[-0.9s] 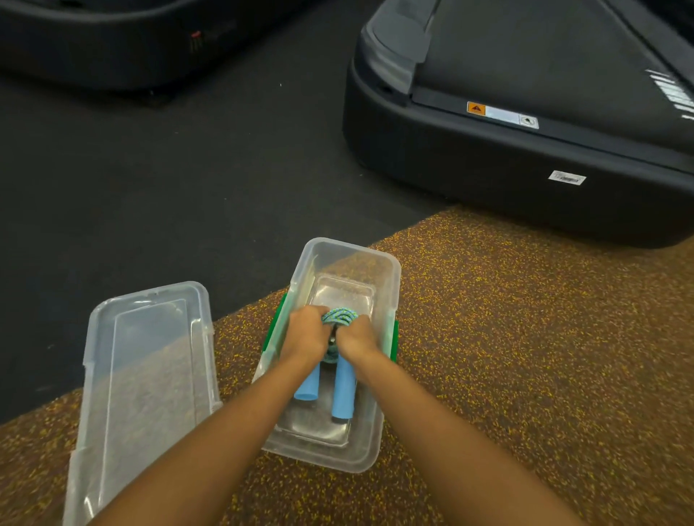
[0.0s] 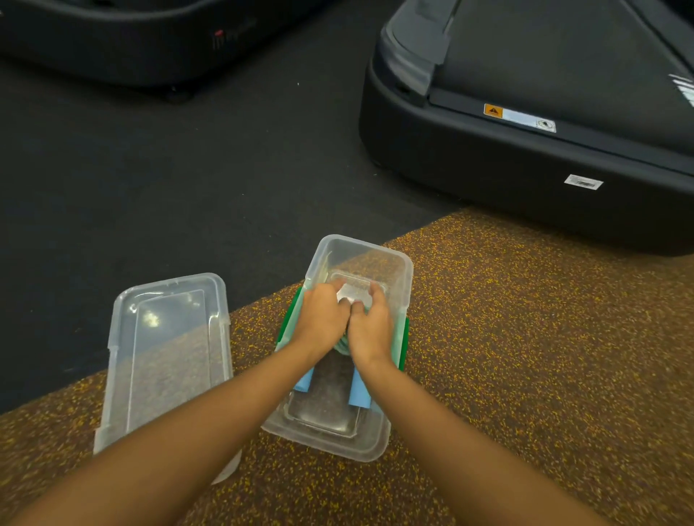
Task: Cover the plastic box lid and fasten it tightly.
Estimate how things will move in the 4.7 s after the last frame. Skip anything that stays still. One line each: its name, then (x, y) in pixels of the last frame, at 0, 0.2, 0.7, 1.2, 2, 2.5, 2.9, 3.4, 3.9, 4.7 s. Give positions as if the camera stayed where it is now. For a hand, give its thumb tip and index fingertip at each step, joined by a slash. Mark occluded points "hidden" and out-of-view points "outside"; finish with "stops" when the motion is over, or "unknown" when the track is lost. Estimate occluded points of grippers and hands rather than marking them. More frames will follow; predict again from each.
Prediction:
clear plastic lid: (169, 374) (169, 374) (156, 386) (166, 384) (242, 298) (339, 330) stops
left hand: (341, 297)/(341, 276) (305, 263)/(310, 237) (129, 320)/(125, 300) (119, 363)/(116, 353) (199, 242)/(195, 226) (298, 275)/(303, 264) (301, 285)/(307, 276) (304, 286)/(303, 272) (308, 291)/(303, 274) (281, 272)/(292, 294)
right hand: (357, 302)/(371, 279) (335, 273)/(343, 246) (192, 318)/(197, 305) (201, 349)/(219, 329) (312, 302)/(323, 258) (401, 337)/(413, 298) (401, 347)/(411, 307) (403, 346)/(409, 312) (397, 340)/(406, 308) (414, 328)/(404, 327)

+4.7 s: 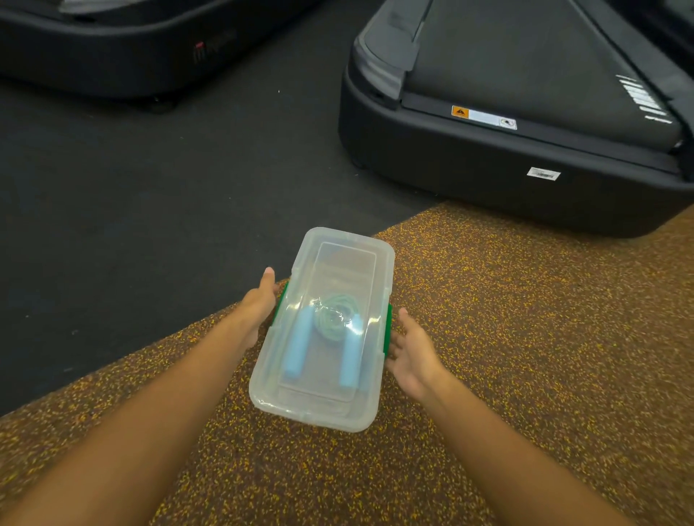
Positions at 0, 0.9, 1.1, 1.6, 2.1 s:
left hand: (269, 266)/(281, 288) (294, 299)/(284, 287) stops
right hand: (396, 311)/(387, 312) (372, 318)/(379, 309) (374, 322)/(394, 309) stops

